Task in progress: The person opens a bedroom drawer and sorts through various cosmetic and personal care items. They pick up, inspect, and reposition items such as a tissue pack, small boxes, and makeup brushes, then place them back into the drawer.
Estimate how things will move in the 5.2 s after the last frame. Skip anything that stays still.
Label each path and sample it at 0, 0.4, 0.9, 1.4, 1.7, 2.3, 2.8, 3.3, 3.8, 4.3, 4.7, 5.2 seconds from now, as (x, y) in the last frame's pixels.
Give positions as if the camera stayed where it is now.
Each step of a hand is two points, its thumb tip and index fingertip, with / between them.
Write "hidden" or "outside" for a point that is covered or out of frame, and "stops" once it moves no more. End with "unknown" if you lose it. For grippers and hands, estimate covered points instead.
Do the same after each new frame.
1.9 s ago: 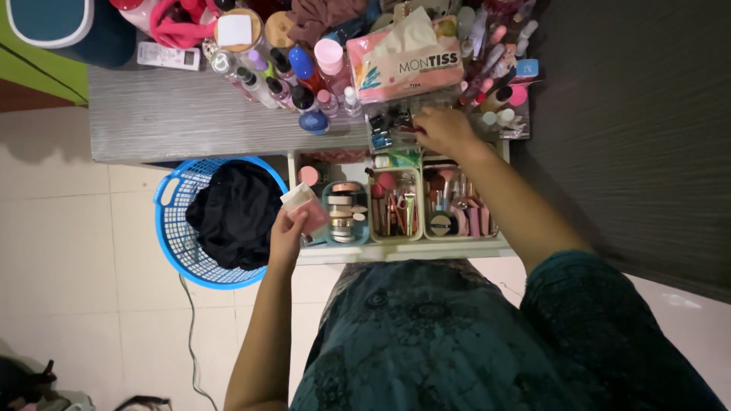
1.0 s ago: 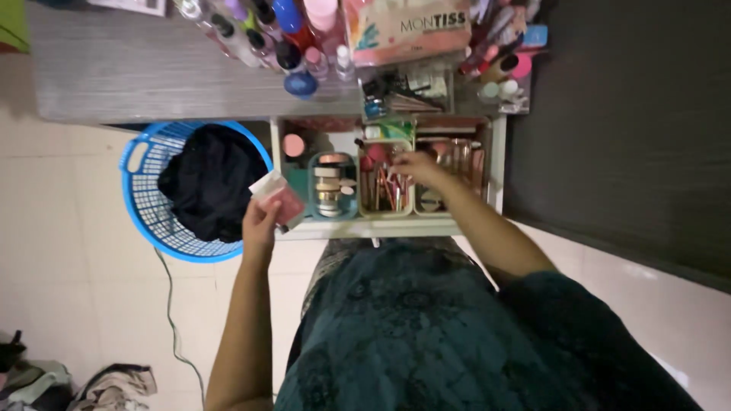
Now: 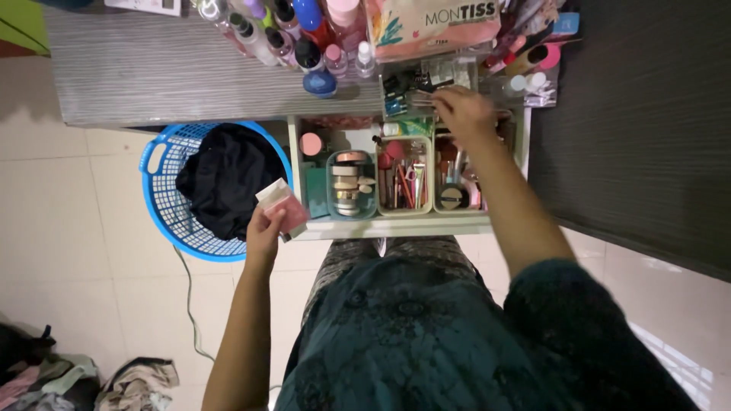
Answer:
pink and white packet: (282, 207) (281, 204) (283, 208) (281, 204) (287, 196) (293, 189) (292, 191) (293, 194) (290, 197) (292, 202) stops
slim peach makeup brush: hidden hidden hidden (443, 94) (447, 105) (456, 111) (454, 115) (436, 83) hidden hidden hidden hidden
left hand: (284, 211)/(274, 198) (279, 209)/(270, 197) (280, 212)/(273, 204) (281, 208)/(273, 197) (288, 200)/(279, 190) (293, 193)/(286, 184) (293, 195)/(284, 185) (297, 198)/(287, 188) (290, 202)/(281, 193) (291, 207)/(282, 199) stops
right hand: (434, 101)/(435, 97) (434, 96)/(435, 99) (425, 102)/(438, 103) (452, 74)/(451, 72) (460, 88)/(453, 82) (462, 97)/(471, 50) (459, 95)/(465, 52) (436, 76)/(433, 63) (425, 102)/(418, 85) (432, 93)/(427, 83) (432, 96)/(423, 89) (422, 104)/(423, 94)

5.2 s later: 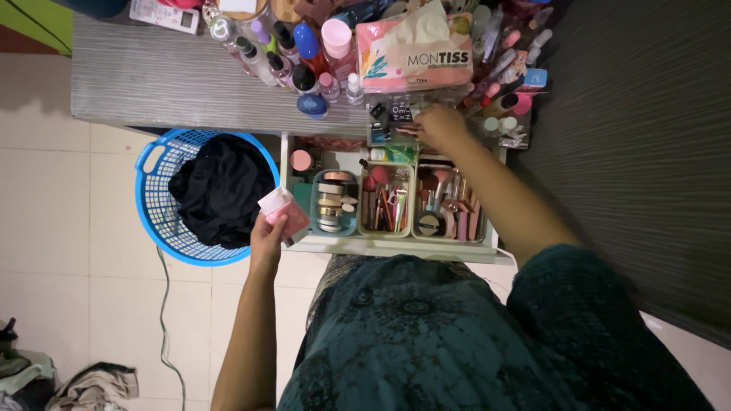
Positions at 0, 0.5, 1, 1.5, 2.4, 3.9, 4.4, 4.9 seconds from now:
pink and white packet: (284, 212) (283, 211) (283, 212) (285, 210) (292, 211) (295, 211) (308, 193) (418, 125)
left hand: (284, 218)/(276, 208) (282, 217)/(274, 208) (283, 217)/(274, 206) (285, 215)/(278, 205) (293, 216)/(285, 206) (297, 215)/(291, 207) (311, 197)/(302, 187) (411, 141)/(411, 134)
right hand: (417, 134)/(419, 125) (415, 129)/(418, 126) (419, 134)/(417, 128) (423, 113)/(425, 114) (426, 118)/(431, 116) (423, 135)/(421, 132) (415, 154)/(420, 133) (449, 142)/(446, 127)

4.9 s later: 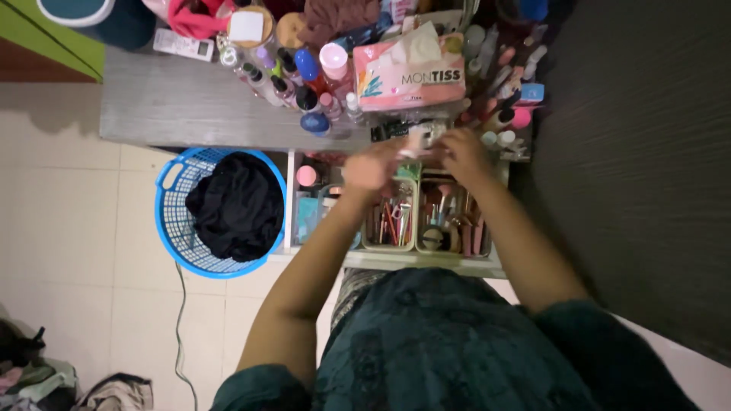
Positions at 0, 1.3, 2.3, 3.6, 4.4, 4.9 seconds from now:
left hand: (403, 159)/(402, 153) (404, 170)/(408, 141) (383, 151)/(392, 132) (381, 120)/(364, 112) (379, 137)/(368, 111) (367, 137)/(368, 115)
right hand: (443, 160)/(439, 145) (425, 163)/(419, 140) (420, 137)/(421, 129) (416, 122)/(417, 123) (412, 145)/(411, 148) (414, 155)/(409, 158)

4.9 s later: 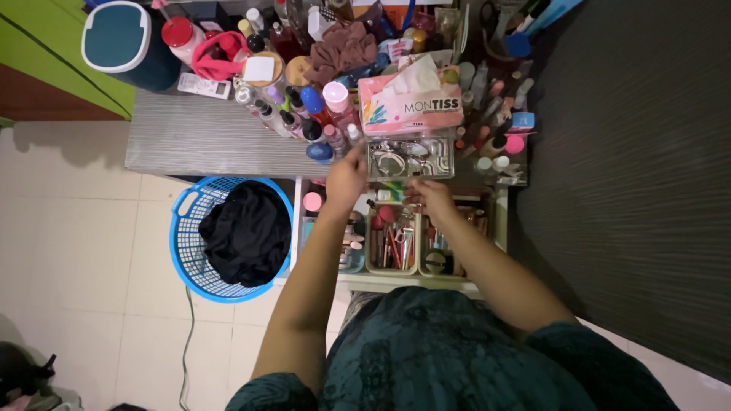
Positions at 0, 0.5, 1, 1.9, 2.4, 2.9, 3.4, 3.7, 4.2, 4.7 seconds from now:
thin black cord bracelet: hidden hidden hidden (398, 152) (400, 153) (402, 149) (398, 151) (412, 148) (411, 172) (414, 193)
left hand: (368, 164)/(369, 144) (372, 168)/(365, 157) (382, 168)/(381, 156) (377, 177)/(377, 163) (372, 182)/(381, 174) (386, 177)/(393, 152) (380, 172)/(388, 153) (413, 171)/(409, 148) (393, 180)/(396, 174) (394, 201)/(398, 197)
right hand: (414, 180)/(410, 183) (406, 184)/(404, 185) (438, 174)/(437, 174) (421, 165)/(426, 158) (416, 160)/(423, 159) (417, 153)/(421, 155) (407, 164)/(409, 160) (420, 144)/(418, 146) (435, 175)/(433, 174) (439, 188)/(432, 180)

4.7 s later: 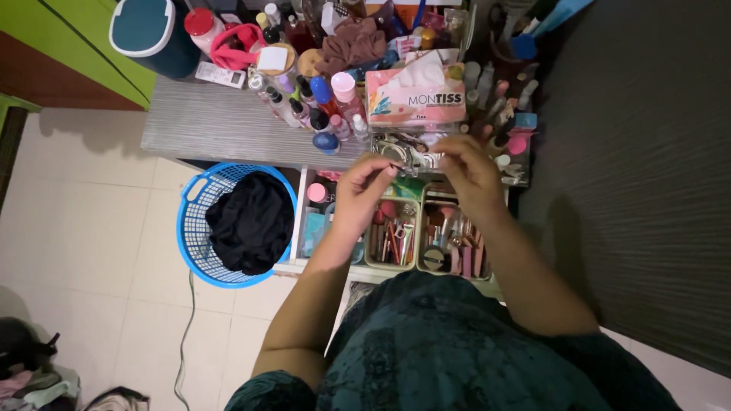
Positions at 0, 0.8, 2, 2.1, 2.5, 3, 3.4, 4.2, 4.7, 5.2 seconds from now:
thin black cord bracelet: (415, 164) (405, 173) (388, 160) (390, 161) (394, 159) (427, 176) (429, 163) (419, 164) (409, 172) (405, 182)
left hand: (395, 171)/(399, 167) (395, 177)/(398, 176) (313, 156)/(319, 157) (313, 157)/(319, 158) (320, 152)/(325, 153) (423, 192)/(430, 172) (408, 190)/(417, 174) (399, 189)/(401, 169) (398, 189)/(398, 171) (402, 195)/(400, 184)
right hand: (438, 160)/(432, 152) (417, 177)/(415, 175) (462, 157)/(457, 172) (467, 158)/(466, 173) (464, 159)/(462, 170) (430, 168)/(429, 174) (448, 144)/(447, 154) (445, 151)/(446, 156) (427, 170)/(433, 153) (413, 187)/(413, 182)

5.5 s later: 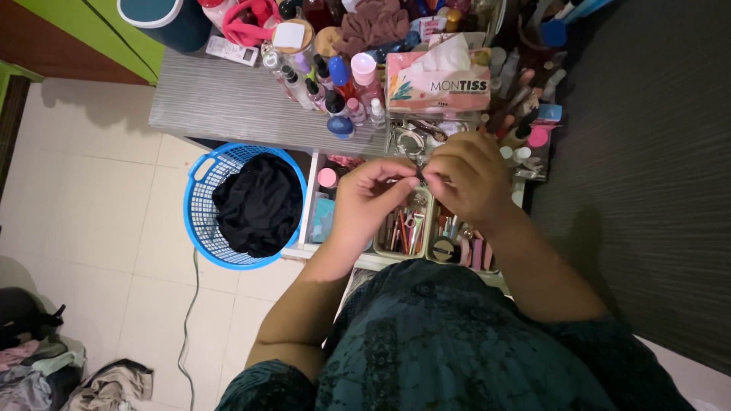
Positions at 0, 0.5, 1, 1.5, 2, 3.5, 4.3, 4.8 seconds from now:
thin black cord bracelet: (419, 174) (414, 172) (411, 168) (414, 162) (413, 164) (428, 156) (418, 168) (420, 163)
left hand: (415, 183)/(414, 174) (412, 177)/(401, 160) (410, 174)/(397, 164) (415, 171)/(400, 148) (412, 168)/(399, 150) (409, 166)/(399, 143) (416, 175)/(403, 157) (413, 175)/(403, 161)
right hand: (425, 174)/(429, 168) (420, 175)/(420, 171) (416, 166)/(419, 164) (419, 169)/(416, 163) (420, 167)/(419, 165) (455, 153)/(452, 147) (420, 170)/(421, 169) (427, 174)/(422, 168)

